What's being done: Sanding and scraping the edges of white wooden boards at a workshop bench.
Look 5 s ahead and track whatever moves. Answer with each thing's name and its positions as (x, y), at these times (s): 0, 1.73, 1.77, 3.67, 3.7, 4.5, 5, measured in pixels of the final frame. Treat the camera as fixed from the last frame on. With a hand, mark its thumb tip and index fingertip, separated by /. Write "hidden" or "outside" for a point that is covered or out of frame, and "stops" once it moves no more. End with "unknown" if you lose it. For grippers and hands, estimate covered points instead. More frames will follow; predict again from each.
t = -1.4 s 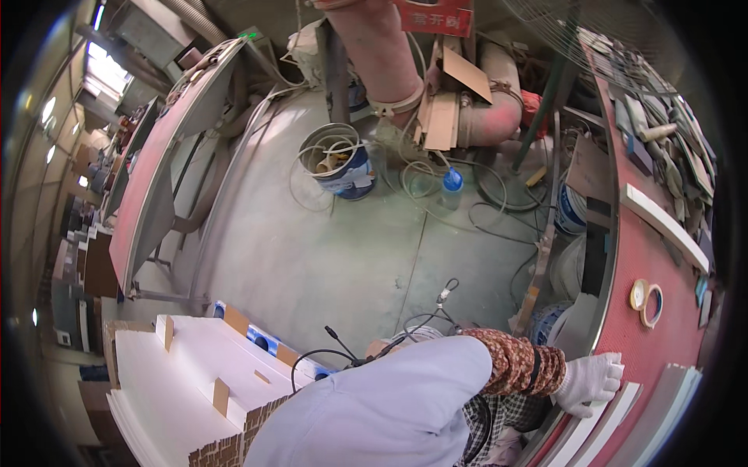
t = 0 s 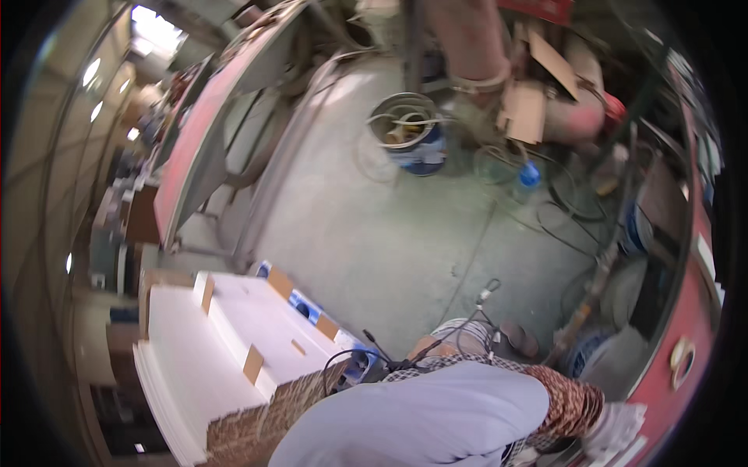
left hand: (602, 453)/(614, 439) (554, 451)/(569, 448) (531, 454)/(545, 451) (482, 429)/(490, 417) (478, 433)/(486, 421) (489, 459)/(494, 456) (489, 457)/(494, 453)

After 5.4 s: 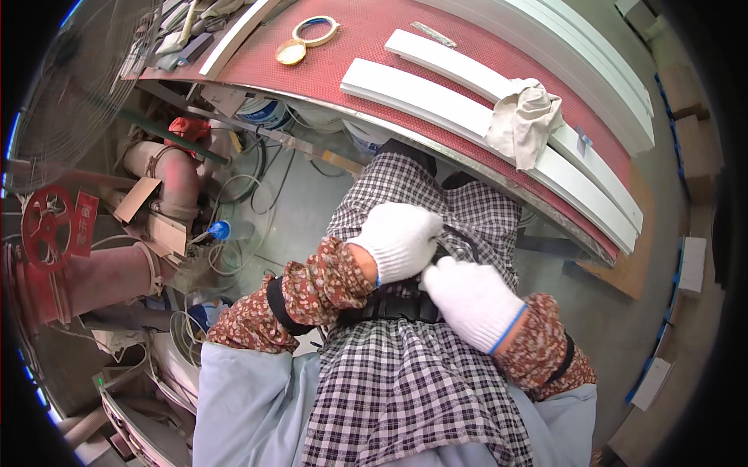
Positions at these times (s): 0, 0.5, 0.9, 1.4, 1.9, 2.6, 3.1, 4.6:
white work glove with blue cuff: hidden hidden hidden (434, 229) (394, 198) (497, 57) stops
white work glove with blue cuff: hidden hidden hidden (365, 212) (361, 173) (409, 144) (459, 154) (554, 85)
crumpled white wrapper: hidden (454, 224) (459, 215) (463, 210) (468, 204) (468, 204) (468, 204) (456, 196)
left hand: (431, 241)/(428, 236) (441, 217)/(440, 193) (447, 207)/(447, 191) (402, 176)/(410, 190) (381, 118)/(400, 134) (464, 108)/(454, 94) (517, 126)/(516, 127) (443, 220)/(454, 200)
right hand: (438, 291)/(434, 282) (461, 223)/(457, 224) (463, 221)/(473, 204) (416, 190)/(422, 161) (407, 225)/(402, 216) (511, 75)/(529, 63) (526, 86)/(506, 110) (450, 225)/(458, 209)

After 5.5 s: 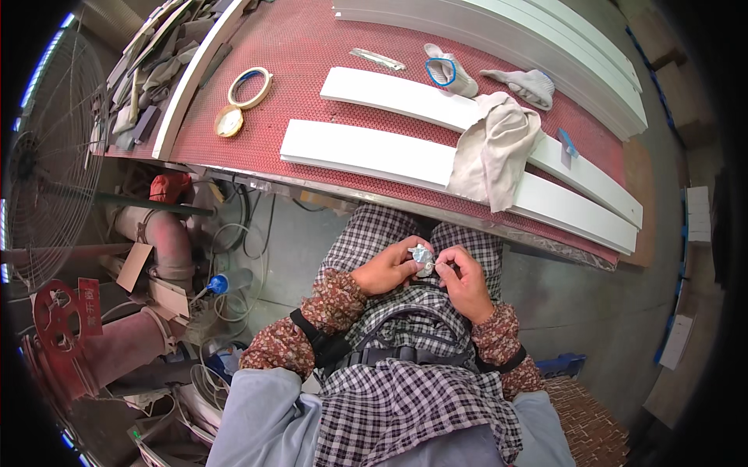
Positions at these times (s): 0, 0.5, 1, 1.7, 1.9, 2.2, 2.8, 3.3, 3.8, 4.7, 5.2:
crumpled white wrapper: (422, 258) (420, 258) (419, 258) (421, 261) (421, 261) (420, 264) (418, 264) (415, 301) (411, 307) (428, 305) (421, 337)
thin pale string tie: hidden hidden (431, 262) (433, 271) (435, 273) hidden hidden hidden hidden hidden (434, 364)
left hand: (422, 264)/(432, 252) (423, 263)/(430, 254) (421, 264)/(430, 252) (423, 266)/(433, 256) (422, 268)/(432, 259) (421, 271)/(433, 261) (420, 277)/(430, 270) (406, 321)/(424, 314) (402, 325)/(416, 325) (418, 321)/(431, 325) (418, 345)/(428, 358)
right hand: (436, 266)/(437, 264) (431, 268)/(432, 261) (436, 270)/(440, 261) (441, 282)/(437, 283) (446, 284)/(441, 285) (448, 276)/(446, 270) (444, 267)/(440, 268) (437, 323)/(435, 327) (455, 340)/(451, 342) (444, 368)/(436, 371) (459, 412)/(445, 404)

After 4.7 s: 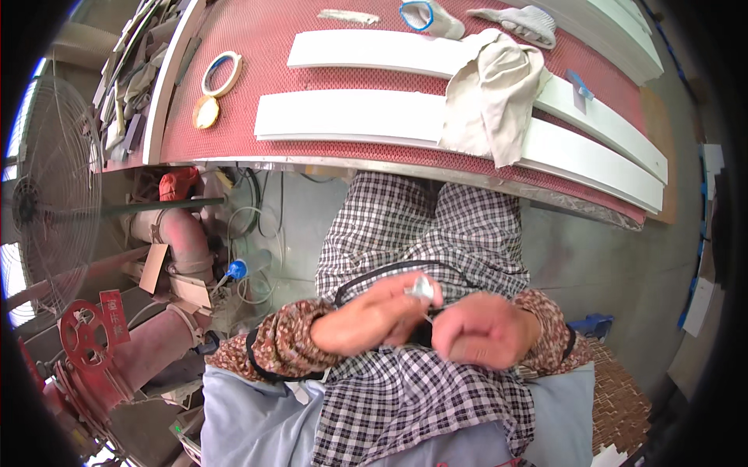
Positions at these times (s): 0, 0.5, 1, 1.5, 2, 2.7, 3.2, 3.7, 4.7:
crumpled white wrapper: (421, 288) (420, 329) (424, 325) (415, 348) (393, 309) (401, 285) (404, 290) (409, 265) (403, 263)
thin pale string tie: hidden (439, 345) (448, 347) (440, 360) hidden hidden (424, 287) (443, 254) (532, 237)
left hand: (422, 299)/(437, 302) (424, 325)/(434, 339) (434, 331)/(429, 347) (414, 325)/(424, 349) (381, 289)/(425, 289) (398, 288)/(417, 275) (399, 283)/(414, 281) (394, 277)/(401, 258) (386, 266)/(404, 253)
right hand: (447, 355)/(439, 358) (466, 401)/(450, 393) (470, 403)/(455, 400) (468, 403)/(455, 399) (459, 322)/(457, 311) (418, 306)/(412, 295) (430, 287)/(433, 282) (447, 254)/(453, 252) (542, 237)/(543, 242)

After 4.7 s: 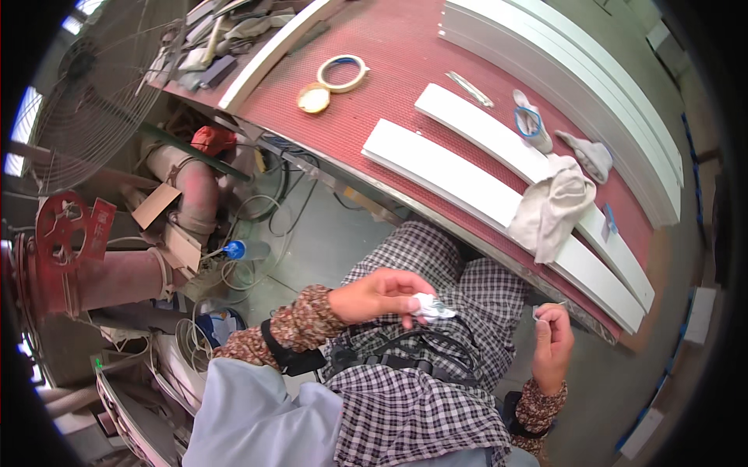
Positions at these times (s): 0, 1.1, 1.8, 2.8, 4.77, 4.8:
crumpled white wrapper: (431, 307) (462, 309) (474, 297) (453, 300) stops
thin pale string tie: (538, 315) (621, 212) stops
left hand: (418, 305)/(433, 299) (455, 305)/(464, 307) (467, 292)/(469, 296) (447, 287)/(449, 291) (448, 295)/(455, 296) (448, 295)/(454, 298)
right hand: (540, 318)/(540, 323) (631, 195)/(628, 190) (488, 311)/(501, 289) (462, 310)/(467, 294) (458, 303)/(464, 288) (456, 302)/(462, 287)

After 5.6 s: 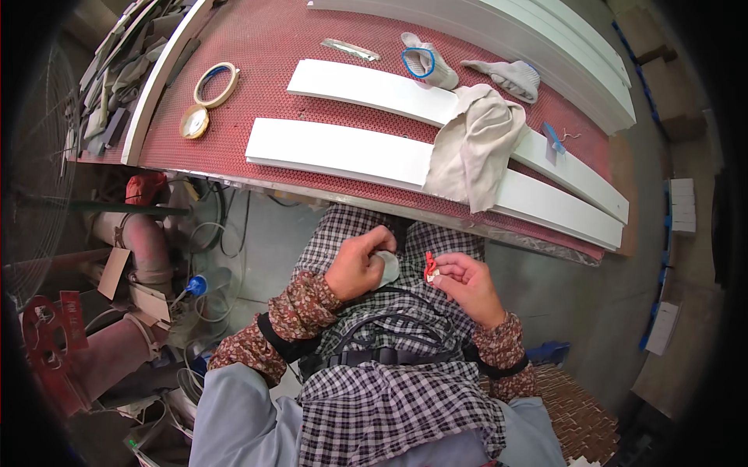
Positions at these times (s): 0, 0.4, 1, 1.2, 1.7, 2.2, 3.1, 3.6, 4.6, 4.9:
crumpled white wrapper: (387, 267) (404, 268) (381, 265) (376, 255) (395, 263) (377, 301) (377, 303) (383, 293) (341, 114) (375, 130)
small white pendant with red cord: (431, 270) (427, 282) (440, 280) (438, 276) (433, 268) (424, 268) (421, 268) (417, 269) (450, 270) (447, 272)
left hand: (378, 258)/(390, 248) (422, 276)/(427, 255) (390, 268)/(391, 263) (387, 258)/(389, 258) (420, 266)/(422, 258) (411, 269)/(423, 268) (409, 273)/(414, 273) (405, 267)/(408, 269) (337, 124)/(331, 107) (367, 117)/(361, 112)
right hand: (435, 278)/(432, 261) (429, 286)/(428, 272) (442, 283)/(437, 272) (441, 279)/(435, 270) (442, 267)/(435, 259) (434, 273)/(434, 264) (425, 280)/(421, 258) (435, 285)/(430, 273) (457, 269)/(453, 264) (453, 271)/(449, 267)

